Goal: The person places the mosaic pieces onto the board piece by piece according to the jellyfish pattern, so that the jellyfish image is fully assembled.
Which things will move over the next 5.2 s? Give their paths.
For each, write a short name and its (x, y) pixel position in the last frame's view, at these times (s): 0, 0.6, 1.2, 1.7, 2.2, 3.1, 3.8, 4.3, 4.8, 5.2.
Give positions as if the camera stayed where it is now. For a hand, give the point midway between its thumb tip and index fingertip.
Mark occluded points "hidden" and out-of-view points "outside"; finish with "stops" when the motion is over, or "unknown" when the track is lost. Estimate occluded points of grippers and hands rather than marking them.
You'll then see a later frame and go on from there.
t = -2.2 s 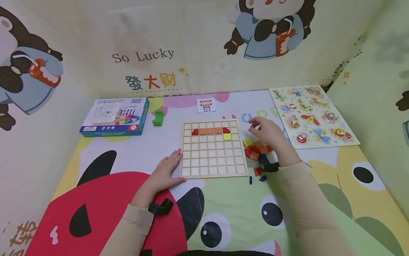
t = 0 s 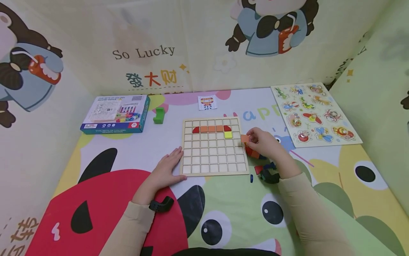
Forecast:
orange square tile: (245, 139) (246, 136) (265, 144) stops
red quarter-circle tile: hidden hidden (272, 144) (271, 145) (271, 145) (240, 137) (234, 141) (230, 142) stops
right hand: (248, 140) (249, 138) (269, 146) (271, 147) (271, 147) (239, 140) (233, 144) stops

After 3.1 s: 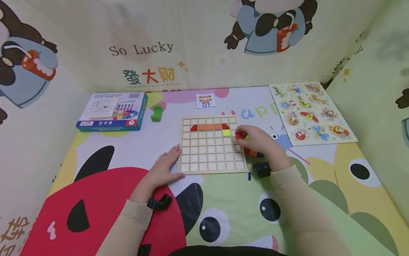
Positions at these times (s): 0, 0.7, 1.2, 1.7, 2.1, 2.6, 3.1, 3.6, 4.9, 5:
red quarter-circle tile: (238, 136) (233, 140) (229, 140) stops
orange square tile: (253, 153) (253, 153) (253, 153) (253, 153) (253, 153) (253, 153) (253, 153) (253, 152) (241, 144) (236, 144)
right hand: (237, 138) (232, 142) (231, 141) (230, 140) (231, 139) (230, 139) (241, 135) (258, 156) (245, 147) (240, 147)

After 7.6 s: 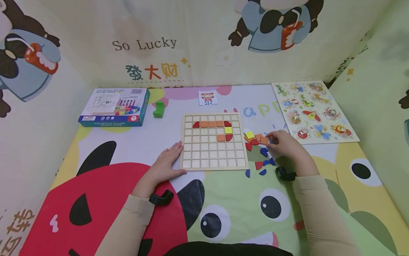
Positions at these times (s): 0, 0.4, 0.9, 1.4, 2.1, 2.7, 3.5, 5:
orange square tile: (265, 141) (264, 141) (264, 140) (265, 137) (247, 129) (214, 134) (213, 138) (213, 138)
right hand: (269, 142) (267, 141) (267, 142) (268, 140) (250, 132) (216, 136) (215, 139) (262, 137)

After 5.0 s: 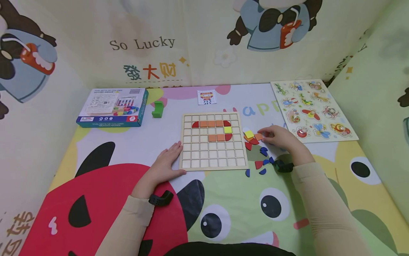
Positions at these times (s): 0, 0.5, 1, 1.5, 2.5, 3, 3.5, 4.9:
orange square tile: (259, 136) (260, 135) (260, 129) (217, 129) (203, 138) stops
right hand: (261, 137) (263, 137) (262, 131) (220, 130) (205, 138) (213, 132) (248, 143) (250, 149)

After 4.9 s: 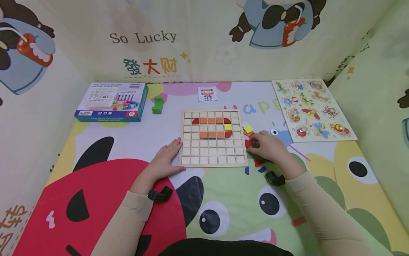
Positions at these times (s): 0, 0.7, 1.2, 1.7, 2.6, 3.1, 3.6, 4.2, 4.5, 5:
red quarter-circle tile: (248, 144) (247, 141) (240, 134) (204, 130) (195, 135) stops
right hand: (250, 148) (251, 144) (242, 136) (205, 131) (197, 136) (196, 135) (242, 118) (251, 128) stops

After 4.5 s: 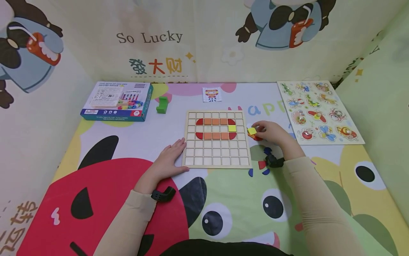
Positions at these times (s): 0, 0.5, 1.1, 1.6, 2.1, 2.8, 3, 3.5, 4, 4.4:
yellow square tile: (252, 131) (252, 129) (247, 121) (207, 123) (201, 128) stops
right hand: (254, 131) (255, 131) (249, 122) (209, 124) (203, 128) (202, 127) (213, 121) (256, 118) (279, 128) (278, 135)

